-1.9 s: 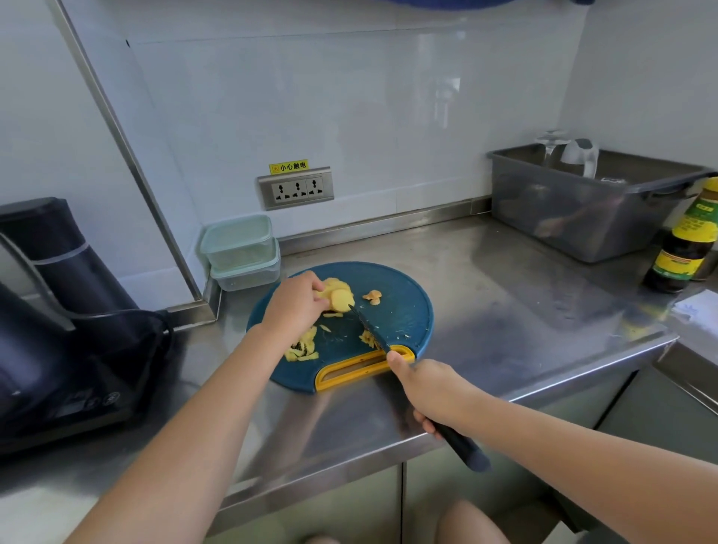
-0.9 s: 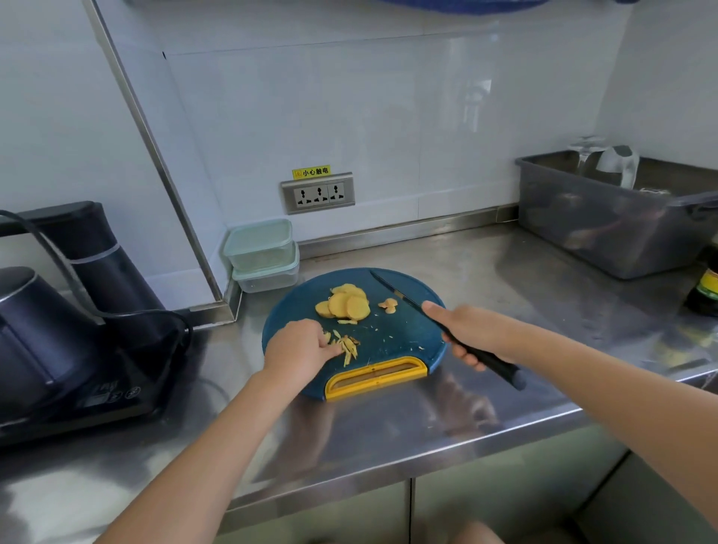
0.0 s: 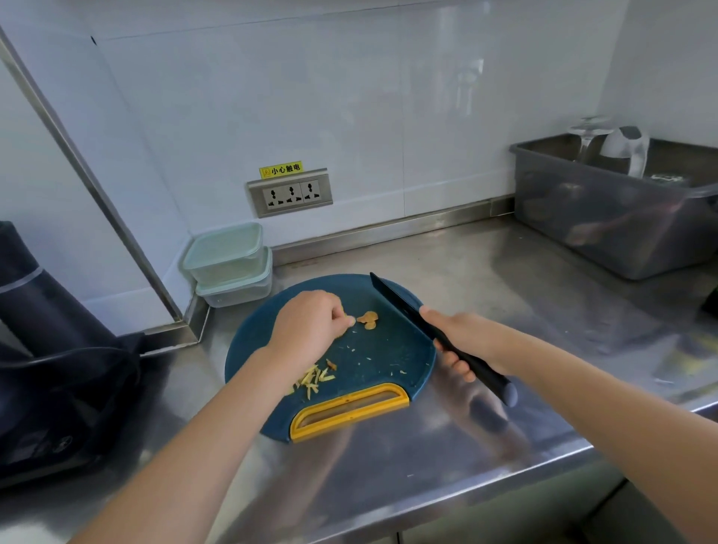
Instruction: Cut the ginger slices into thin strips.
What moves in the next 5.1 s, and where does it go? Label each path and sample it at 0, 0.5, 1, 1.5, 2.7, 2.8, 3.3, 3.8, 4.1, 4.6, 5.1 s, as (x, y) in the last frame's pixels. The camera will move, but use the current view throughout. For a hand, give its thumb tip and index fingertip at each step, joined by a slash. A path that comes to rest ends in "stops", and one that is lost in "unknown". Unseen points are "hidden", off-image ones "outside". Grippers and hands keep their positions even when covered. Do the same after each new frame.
stack of ginger slices: (327, 324) (332, 321) (329, 324) (322, 330) (301, 322) (301, 321) (322, 314) (410, 351) (410, 351) (408, 350) (392, 334)
left hand: (350, 313)/(344, 324) (337, 325)/(323, 299) (327, 321)/(319, 318) (322, 331)/(315, 303) (307, 314)/(309, 303) (310, 332)/(313, 306) (338, 335)/(328, 312) (411, 320)/(396, 302) (358, 300)/(365, 294) (422, 365)/(416, 327) (412, 344)/(394, 317)
right hand: (418, 309)/(439, 347) (412, 307)/(432, 345) (409, 310)/(429, 350) (407, 312)/(428, 354) (406, 314)/(427, 360) (407, 314)/(427, 359) (411, 310)/(430, 350) (435, 306)/(454, 345) (438, 304)/(454, 344) (436, 306)/(452, 346) (432, 308)/(449, 347)

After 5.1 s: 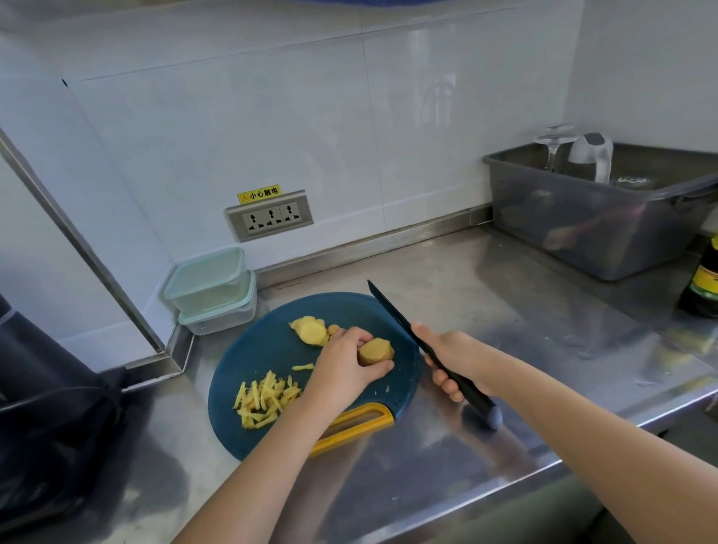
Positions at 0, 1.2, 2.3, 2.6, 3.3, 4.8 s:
black kitchen knife: (425, 345) (419, 371) (419, 372) (421, 368) (417, 371) (418, 360)
right hand: (412, 323)/(430, 362) (401, 346)/(426, 389) (402, 346)/(426, 388) (405, 343)/(427, 382) (396, 344)/(420, 385) (396, 333)/(425, 370)

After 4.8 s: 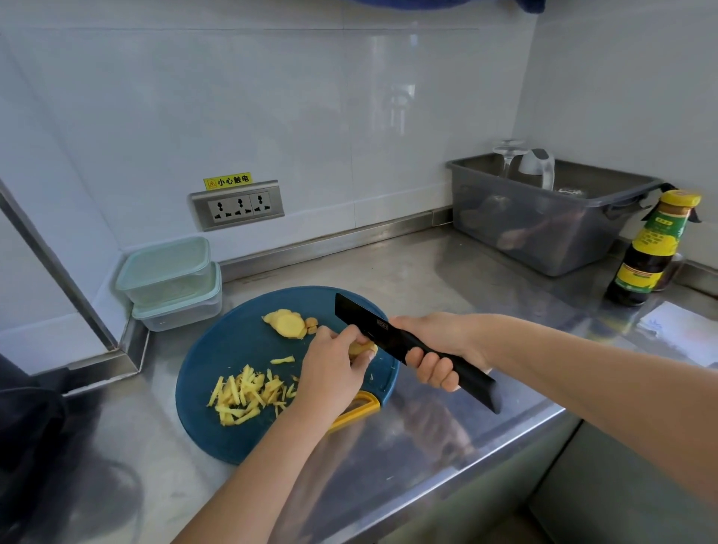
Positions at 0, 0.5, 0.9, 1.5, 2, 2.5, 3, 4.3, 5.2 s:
black kitchen knife: (408, 345) (400, 353) (381, 349) (401, 339) (401, 342) (392, 348) (384, 354) (398, 341) (383, 346)
left hand: (372, 344)/(369, 329) (373, 344)/(369, 332) (372, 347)/(366, 337) (373, 345)/(365, 331) (372, 344)/(365, 329) (374, 344)/(368, 330) (371, 344)/(366, 337) (374, 347)/(365, 343) (374, 349)/(366, 343)
right hand: (385, 322)/(417, 353) (378, 322)/(408, 362) (365, 325)/(388, 366) (379, 313)/(408, 346) (378, 316)/(406, 348) (374, 317)/(401, 351) (370, 327)/(394, 370) (379, 314)/(411, 347) (366, 319)/(394, 358)

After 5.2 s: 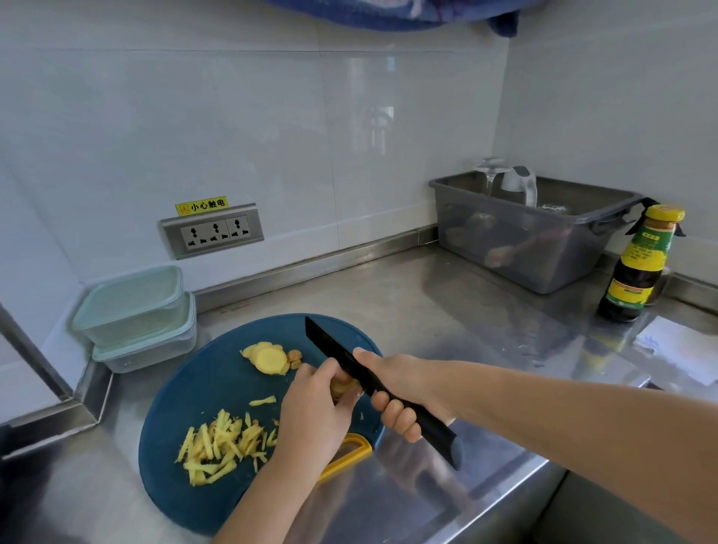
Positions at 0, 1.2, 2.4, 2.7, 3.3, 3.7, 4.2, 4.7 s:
black kitchen knife: (371, 381) (386, 377) (383, 379) (376, 383) (372, 381) (361, 383) (363, 389) (370, 382)
right hand: (352, 351)/(384, 395) (363, 341)/(395, 383) (358, 348)/(392, 391) (351, 351)/(386, 396) (349, 345)/(382, 389) (339, 353)/(366, 401) (347, 358)/(375, 408) (355, 350)/(378, 398)

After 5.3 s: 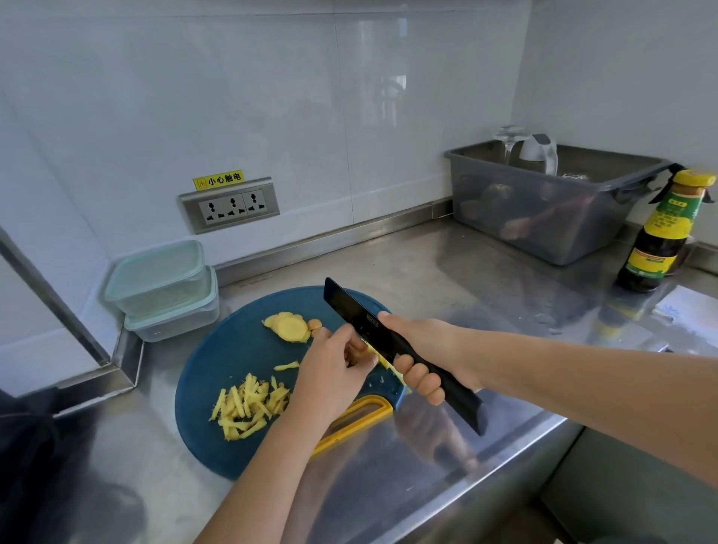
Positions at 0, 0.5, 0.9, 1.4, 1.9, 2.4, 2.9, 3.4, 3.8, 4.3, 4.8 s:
black kitchen knife: (397, 348) (391, 352) (390, 348) (377, 349) (383, 344) (391, 346) (388, 351) (388, 350) (389, 347) (391, 342) (396, 343)
right hand: (377, 314)/(408, 359) (370, 320)/(402, 366) (368, 315)/(401, 357) (356, 321)/(386, 363) (369, 313)/(390, 355) (375, 314)/(403, 360) (368, 321)/(398, 368) (369, 320)/(400, 367) (372, 314)/(402, 362) (374, 311)/(402, 357) (378, 313)/(408, 356)

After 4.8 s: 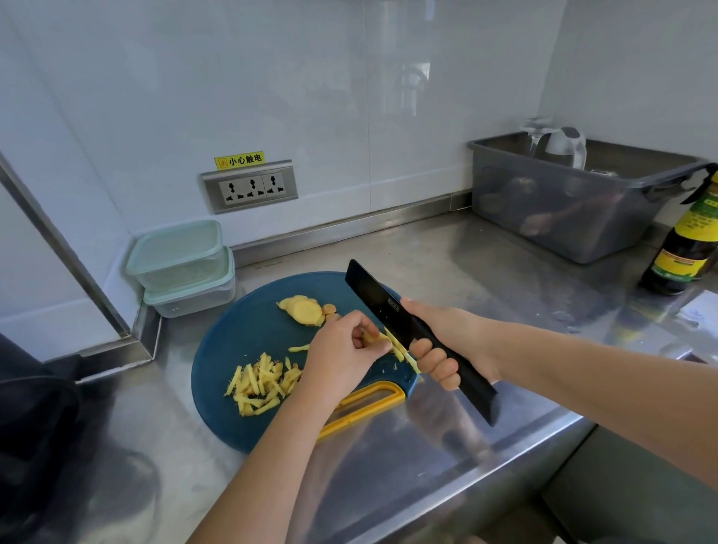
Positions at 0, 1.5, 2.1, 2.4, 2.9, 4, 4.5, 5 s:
black kitchen knife: (413, 331) (397, 338) (386, 336) (381, 338) (379, 336) (399, 343) stops
left hand: (393, 341)/(381, 333) (388, 341)/(379, 341) (382, 340)/(372, 337) (380, 340)/(369, 337) (378, 339)/(373, 337) (381, 348)/(374, 341) stops
right hand: (396, 300)/(425, 344) (378, 306)/(409, 350) (366, 302)/(390, 347) (363, 306)/(384, 353) (364, 304)/(383, 353) (385, 309)/(408, 358) (385, 308)/(406, 359) (380, 308)/(402, 359)

